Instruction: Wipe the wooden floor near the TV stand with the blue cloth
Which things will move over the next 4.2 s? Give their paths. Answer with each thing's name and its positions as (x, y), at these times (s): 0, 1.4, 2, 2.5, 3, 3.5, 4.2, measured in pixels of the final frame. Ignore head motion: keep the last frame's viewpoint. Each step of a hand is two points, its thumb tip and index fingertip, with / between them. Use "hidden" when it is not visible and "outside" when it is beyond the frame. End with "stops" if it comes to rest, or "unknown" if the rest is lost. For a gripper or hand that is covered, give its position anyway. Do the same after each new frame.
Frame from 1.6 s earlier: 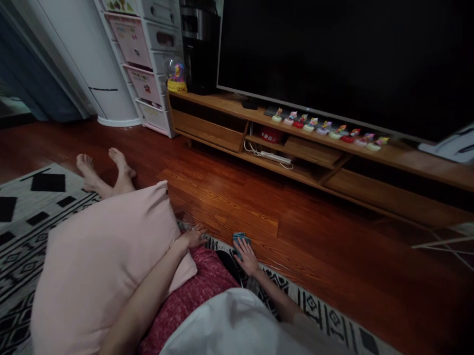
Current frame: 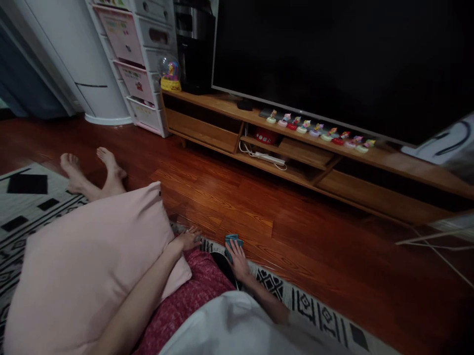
blue cloth: hidden (234, 236) (242, 220) (244, 240) (241, 240) (236, 219) (236, 223)

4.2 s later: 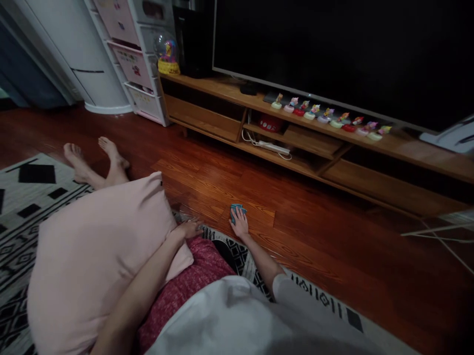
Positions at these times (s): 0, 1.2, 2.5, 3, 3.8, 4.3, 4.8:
blue cloth: (238, 212) (238, 217) (258, 211) (258, 232) (264, 227) (230, 217) (269, 213)
right hand: (230, 220)/(231, 210) (234, 228)/(232, 215) (248, 215)/(251, 207) (250, 240)/(250, 229) (256, 234)/(257, 224) (227, 227)/(226, 217) (260, 214)/(264, 209)

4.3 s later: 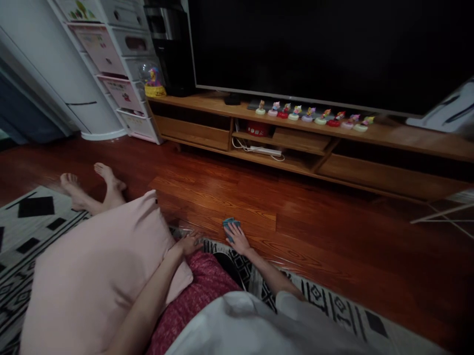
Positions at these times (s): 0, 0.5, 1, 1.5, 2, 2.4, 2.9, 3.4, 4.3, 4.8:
blue cloth: (230, 227) (270, 218) (233, 235) (259, 211) (242, 229) (255, 203) (225, 218) (238, 187) (254, 210) (242, 226)
right hand: (228, 238)/(226, 227) (261, 220)/(265, 214) (233, 250)/(228, 239) (250, 214)/(253, 207) (243, 242)/(237, 232) (245, 204)/(250, 197) (227, 229)/(221, 221) (230, 190)/(234, 184) (247, 216)/(249, 208) (242, 238)/(237, 228)

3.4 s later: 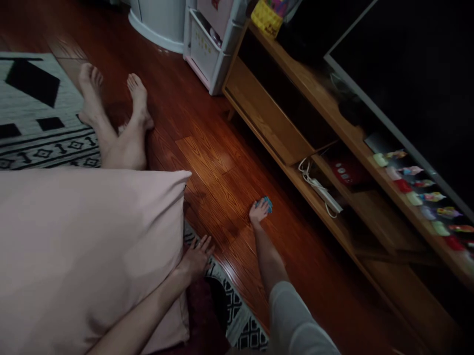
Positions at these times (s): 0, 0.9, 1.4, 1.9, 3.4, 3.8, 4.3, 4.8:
blue cloth: (265, 205) (268, 244) (248, 254) (247, 269) (235, 260) (250, 238) (234, 259) (234, 242)
left hand: (210, 266)/(216, 248) (206, 261)/(212, 244) stops
right hand: (255, 203)/(263, 198) (257, 244)/(263, 235) (240, 266)/(241, 252) (237, 273)/(242, 259) (222, 269)/(227, 253) (238, 241)/(244, 229) (222, 271)/(226, 255) (220, 252)/(226, 237)

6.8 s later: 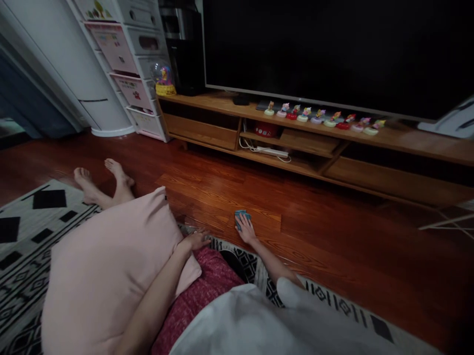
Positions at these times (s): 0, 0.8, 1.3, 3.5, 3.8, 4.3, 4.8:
blue cloth: (242, 218) (258, 217) (262, 240) (226, 231) (227, 218) (230, 231) (235, 208)
right hand: (236, 227)/(235, 218) (249, 222)/(252, 213) (255, 249)/(255, 237) (221, 244)/(219, 232) (221, 229)/(219, 219) (226, 244)/(223, 233) (228, 216)/(228, 207)

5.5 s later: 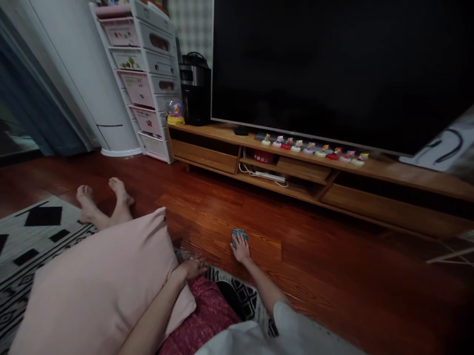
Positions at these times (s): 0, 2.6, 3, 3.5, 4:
blue cloth: (239, 237) (241, 249) (273, 252) (239, 262) (259, 248)
right hand: (231, 245)/(232, 235) (234, 259)/(234, 246) (262, 257)/(267, 247) (234, 274)/(233, 260) (249, 256)/(252, 246)

